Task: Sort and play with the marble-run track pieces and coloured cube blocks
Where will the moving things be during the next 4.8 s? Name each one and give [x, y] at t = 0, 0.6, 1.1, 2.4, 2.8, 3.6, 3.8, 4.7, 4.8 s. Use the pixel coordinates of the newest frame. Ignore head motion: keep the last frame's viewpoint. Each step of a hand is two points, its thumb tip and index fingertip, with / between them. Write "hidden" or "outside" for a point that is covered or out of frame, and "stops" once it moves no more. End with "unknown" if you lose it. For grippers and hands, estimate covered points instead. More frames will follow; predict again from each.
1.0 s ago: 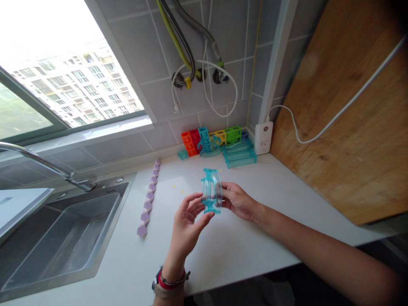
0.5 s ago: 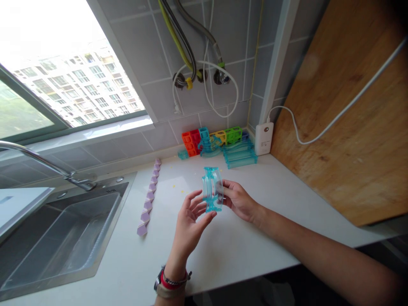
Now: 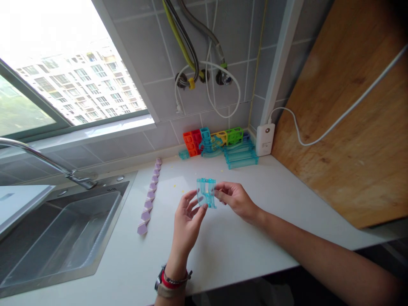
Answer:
translucent blue curved track piece: [206, 193] [202, 201] [214, 193] [206, 137] stops
left hand: [206, 204]/[199, 193] [199, 201]/[192, 195] [207, 205]/[193, 187] [210, 210]/[213, 205] [211, 212]/[214, 206] [214, 212]/[215, 207] [213, 211]/[216, 209] [205, 222]/[207, 219] [193, 226]/[194, 218]
right hand: [213, 193]/[211, 193] [210, 204]/[206, 190] [215, 197]/[210, 187] [209, 137]/[205, 134] [210, 137]/[204, 131] [240, 202]/[231, 197] [251, 188]/[245, 191] [252, 186]/[246, 188] [251, 187]/[244, 188]

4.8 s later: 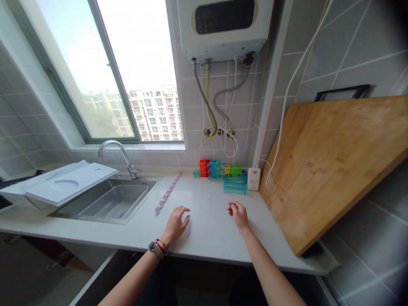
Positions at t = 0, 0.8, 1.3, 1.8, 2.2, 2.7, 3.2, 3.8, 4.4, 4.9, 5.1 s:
lilac and white snake twist puzzle: [169, 191] [169, 191] [168, 195] [164, 209] [167, 205] [170, 200] [170, 200] [170, 198] [174, 198] [185, 218] [186, 210]
left hand: [188, 216]/[190, 212] [159, 213]/[154, 204] [160, 216]/[162, 209] [146, 239]/[145, 238] [161, 225]/[159, 214] [173, 213]/[170, 207] [173, 215]/[169, 208] [171, 213]/[166, 204] [168, 208]/[165, 199] [177, 226]/[184, 217] [178, 215]/[185, 206]
right hand: [231, 204]/[228, 205] [228, 206]/[225, 206] [229, 206]/[225, 206] [228, 206]/[224, 206] [229, 207]/[226, 206] [231, 206]/[228, 205] [234, 206]/[231, 204] [235, 205]/[233, 203] [233, 205]/[231, 204] [221, 199]/[220, 200] [217, 196]/[217, 195]

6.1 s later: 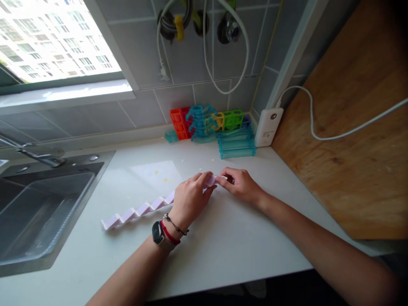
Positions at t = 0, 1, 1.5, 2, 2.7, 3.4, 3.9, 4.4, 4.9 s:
lilac and white snake twist puzzle: [166, 201] [170, 196] [170, 197] [172, 194] [176, 190] [176, 191] [176, 193] [178, 194] [174, 200]
left hand: [213, 186]/[212, 178] [213, 185]/[214, 177] [214, 184]/[215, 176] [221, 187]/[217, 179] [218, 188]/[218, 184] [219, 190]/[216, 186] [220, 189]/[219, 182] [221, 188]/[218, 181] [214, 186]/[213, 182]
right hand: [216, 179]/[223, 186] [224, 171]/[233, 192] [224, 170]/[227, 190] [224, 170]/[230, 187] [227, 169]/[226, 188] [224, 184]/[221, 182] [226, 176]/[225, 185] [221, 182]/[223, 182] [216, 188]/[226, 185]

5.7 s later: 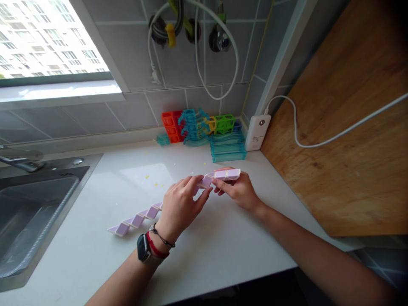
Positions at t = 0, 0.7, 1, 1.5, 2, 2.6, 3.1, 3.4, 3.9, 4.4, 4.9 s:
lilac and white snake twist puzzle: [174, 200] [172, 200] [172, 200] [174, 198] [176, 197] [175, 201] [175, 203] [178, 201] [185, 195] [187, 196] [185, 200]
left hand: [209, 189]/[204, 179] [207, 189]/[205, 180] [207, 188]/[206, 178] [208, 190]/[210, 178] [214, 194]/[209, 180] [206, 190]/[203, 186] [204, 189]/[204, 184] [205, 191]/[203, 179] [207, 186]/[204, 188] [209, 187]/[210, 191] [211, 189]/[211, 190]
right hand: [212, 183]/[213, 176] [212, 185]/[212, 181] [213, 184]/[211, 180] [220, 173]/[216, 182] [216, 179]/[215, 184] [209, 191]/[215, 188] [207, 192]/[215, 188] [209, 188]/[211, 187] [211, 187]/[211, 177] [214, 186]/[213, 179] [219, 177]/[213, 184]

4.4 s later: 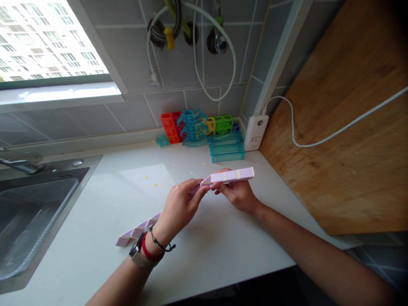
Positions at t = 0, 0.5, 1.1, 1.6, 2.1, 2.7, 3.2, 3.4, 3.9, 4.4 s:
lilac and white snake twist puzzle: [187, 196] [185, 200] [182, 202] [185, 201] [187, 199] [194, 185] [193, 185] [197, 187] [200, 188] [204, 188]
left hand: [209, 187]/[209, 190] [210, 189]/[210, 190] [211, 190]/[211, 189] [213, 193]/[210, 188] [207, 191]/[203, 188] [206, 189]/[201, 178] [206, 186]/[201, 182] [208, 188]/[205, 183] [211, 189]/[207, 186] [213, 192]/[209, 185]
right hand: [213, 186]/[212, 179] [217, 177]/[212, 183] [218, 174]/[215, 183] [214, 184]/[212, 187] [207, 192]/[216, 188] [211, 183]/[212, 179] [209, 185]/[209, 181] [209, 188]/[209, 176] [211, 186]/[212, 182] [213, 188]/[212, 181]

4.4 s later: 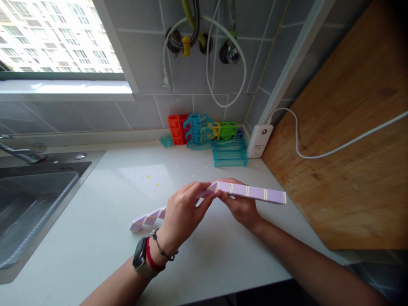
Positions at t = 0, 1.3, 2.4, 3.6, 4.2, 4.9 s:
lilac and white snake twist puzzle: [207, 190] [205, 194] [202, 191] [204, 189] [213, 188] [215, 200]
left hand: [216, 195]/[212, 189] [213, 198]/[205, 192] [209, 194]/[204, 190] [206, 193]/[199, 192] [214, 194]/[204, 205] [221, 208]/[211, 206]
right hand: [216, 191]/[215, 184] [216, 192]/[214, 188] [233, 177]/[216, 180] [212, 188]/[209, 187] [216, 186]/[214, 186] [223, 175]/[223, 195]

